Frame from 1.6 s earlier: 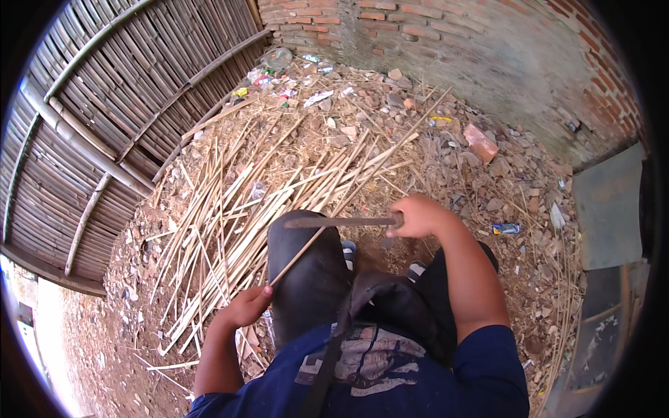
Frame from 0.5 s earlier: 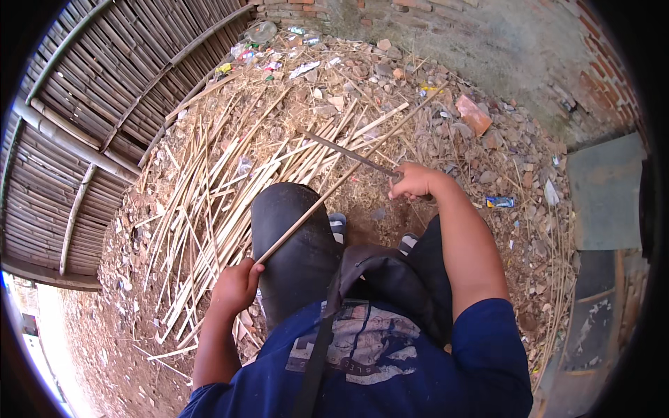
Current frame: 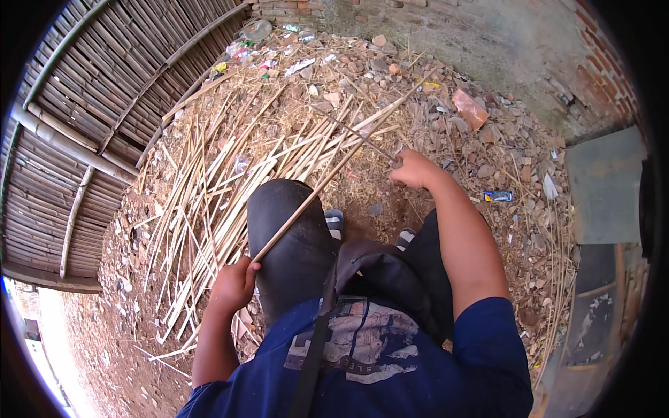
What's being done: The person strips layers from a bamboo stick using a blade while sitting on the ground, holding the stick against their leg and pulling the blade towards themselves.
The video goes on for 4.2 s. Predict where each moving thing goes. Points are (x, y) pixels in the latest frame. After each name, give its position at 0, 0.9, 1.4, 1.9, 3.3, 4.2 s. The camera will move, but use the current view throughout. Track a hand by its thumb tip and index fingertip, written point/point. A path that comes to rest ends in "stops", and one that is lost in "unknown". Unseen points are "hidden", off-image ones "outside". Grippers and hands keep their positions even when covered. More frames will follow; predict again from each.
long metal knife: (358, 134) (352, 138) (335, 155) (333, 162) (312, 172) (326, 158)
long thin bamboo strip: (330, 176) (317, 175) (322, 184) (323, 188) (327, 179) (324, 168)
right hand: (391, 176)/(393, 162) (375, 175)/(378, 169) (368, 179)/(371, 171) (367, 187)/(370, 171) (360, 195)/(359, 180) (372, 179)/(371, 174)

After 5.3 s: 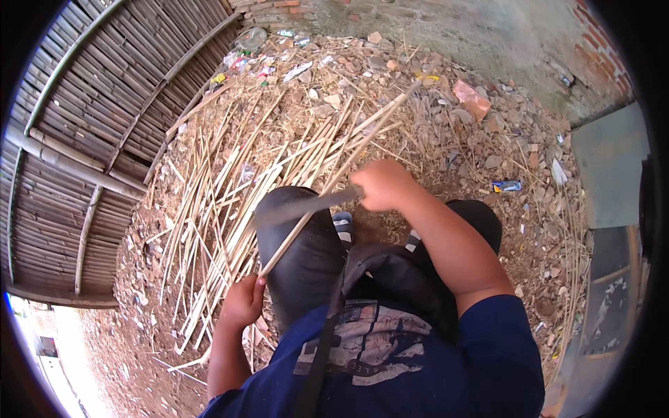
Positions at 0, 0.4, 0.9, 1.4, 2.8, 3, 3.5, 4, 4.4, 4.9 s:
long metal knife: (310, 206) (329, 165) (332, 179) (369, 126) (352, 138) (317, 171) (317, 188) (351, 150) (320, 177) (368, 139)
long thin bamboo strip: (324, 192) (329, 174) (330, 181) (329, 174) (322, 176) (320, 180) (325, 186) (322, 178) (326, 180) (328, 186)
right hand: (367, 189)/(363, 181) (373, 182)/(374, 172) (377, 191)/(379, 180) (384, 179)/(386, 171) (385, 176)/(387, 167) (378, 187)/(378, 179) (378, 192)/(375, 184) (384, 182)/(386, 174) (378, 180)/(379, 172) (394, 175)/(394, 169)

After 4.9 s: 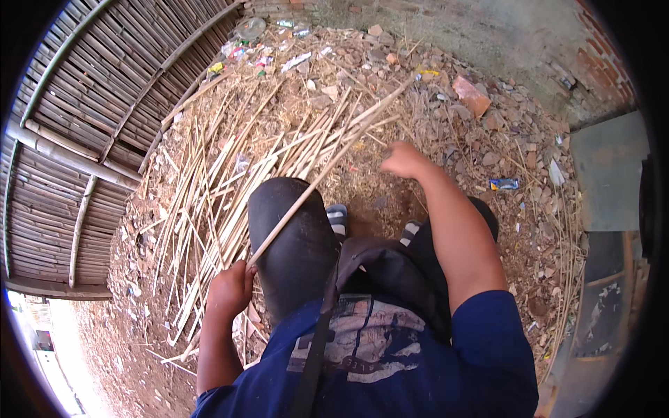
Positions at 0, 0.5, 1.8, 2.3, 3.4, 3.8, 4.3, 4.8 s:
long metal knife: (362, 132) (376, 108) (338, 131) (332, 138) (315, 168) (308, 173) (341, 147) (354, 132)
long thin bamboo strip: (320, 179) (325, 178) (319, 176) (319, 178) (313, 189) stops
left hand: (253, 270)/(241, 277) (252, 268)/(239, 275) (247, 277)/(238, 275) (264, 254)/(253, 250) (264, 251)/(256, 261) (264, 254)/(257, 265) (263, 253)/(254, 262) (261, 256)/(251, 264)
right hand: (387, 168)/(387, 162) (390, 159)/(393, 152) (379, 166)/(384, 152) (375, 175)/(384, 164) (363, 190)/(368, 177) (365, 187)/(368, 176) (375, 190)/(374, 180) (385, 171)/(388, 166)

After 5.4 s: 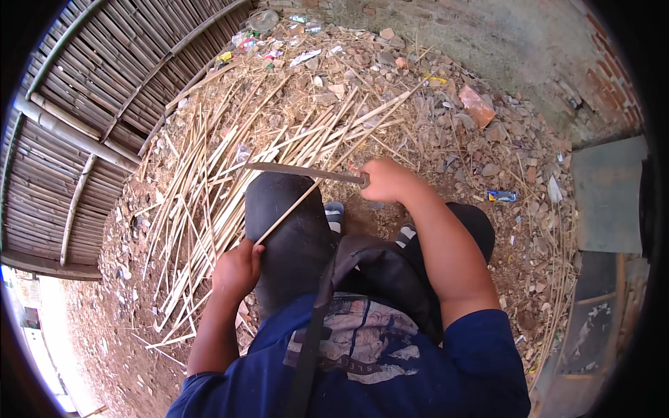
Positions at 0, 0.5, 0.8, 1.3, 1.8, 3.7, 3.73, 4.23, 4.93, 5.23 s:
long metal knife: (308, 172) (312, 175) (336, 148) (351, 133) (349, 141) (371, 126) (356, 132) (349, 139) (329, 170) (359, 140)
right hand: (368, 191)/(366, 177) (372, 191)/(369, 180) (379, 185)/(378, 177) (386, 171)/(387, 163) (382, 177)/(384, 164) (386, 165)/(396, 152) (381, 171)/(391, 155) (381, 177)/(385, 163) (374, 190)/(375, 179) (384, 174)/(387, 168)

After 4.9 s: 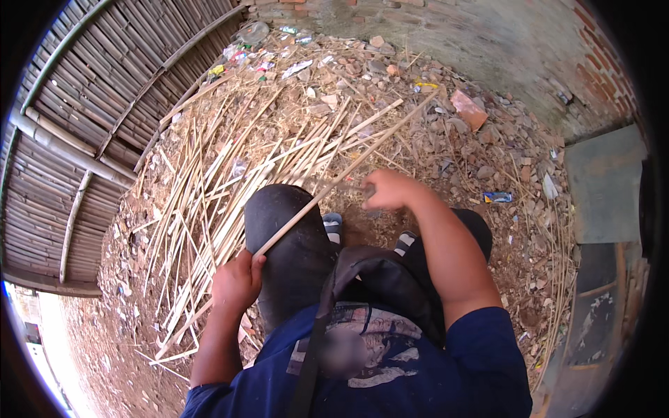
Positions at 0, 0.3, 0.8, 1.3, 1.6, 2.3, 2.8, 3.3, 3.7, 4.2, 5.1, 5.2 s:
long metal knife: (325, 183) (353, 152) (358, 139) (350, 144) (338, 160) (353, 142) (355, 134) (363, 140) (361, 136) (344, 155) (322, 171) (350, 153)
long thin bamboo strip: (319, 196) (319, 194) (311, 181) (312, 185) (314, 188) (316, 188) (317, 186) (315, 189) (312, 182) stops
left hand: (261, 259)/(247, 268) (260, 259)/(247, 266) (257, 255)/(248, 265) (248, 261)/(237, 269) (243, 266)/(234, 275) (244, 263)/(234, 272) (245, 266)/(235, 274) (244, 265)/(233, 273) (244, 267)/(234, 275) (244, 264)/(236, 277) (251, 261)/(242, 271) (249, 258)/(242, 269)
right hand: (371, 200)/(370, 189) (379, 184)/(382, 177) (381, 174)/(387, 161) (382, 178)/(383, 168) (375, 187)/(376, 177) (383, 177)/(386, 169) (385, 175)/(387, 169) (387, 175)/(389, 169) (382, 176)/(386, 164) (378, 177)/(378, 168) (373, 188)/(381, 177) (383, 181)/(389, 170)

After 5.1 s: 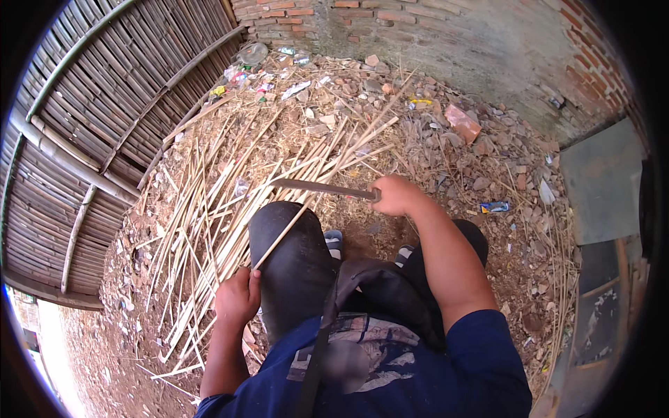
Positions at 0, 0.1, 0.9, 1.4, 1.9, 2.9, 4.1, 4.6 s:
long metal knife: (325, 188) (352, 171) (326, 188) (316, 194) (313, 201) (314, 204) (355, 132) (337, 162)
long thin bamboo strip: (311, 199) (314, 199) (314, 196) (313, 198) (313, 203) (319, 211) (329, 176) (318, 185)
right hand: (374, 203)/(381, 192) (384, 196)/(389, 186) (375, 209)/(373, 198) (367, 213)/(367, 199) (373, 214)/(368, 205) (371, 216)/(371, 206) (382, 179)/(392, 174) (382, 193)/(378, 186)

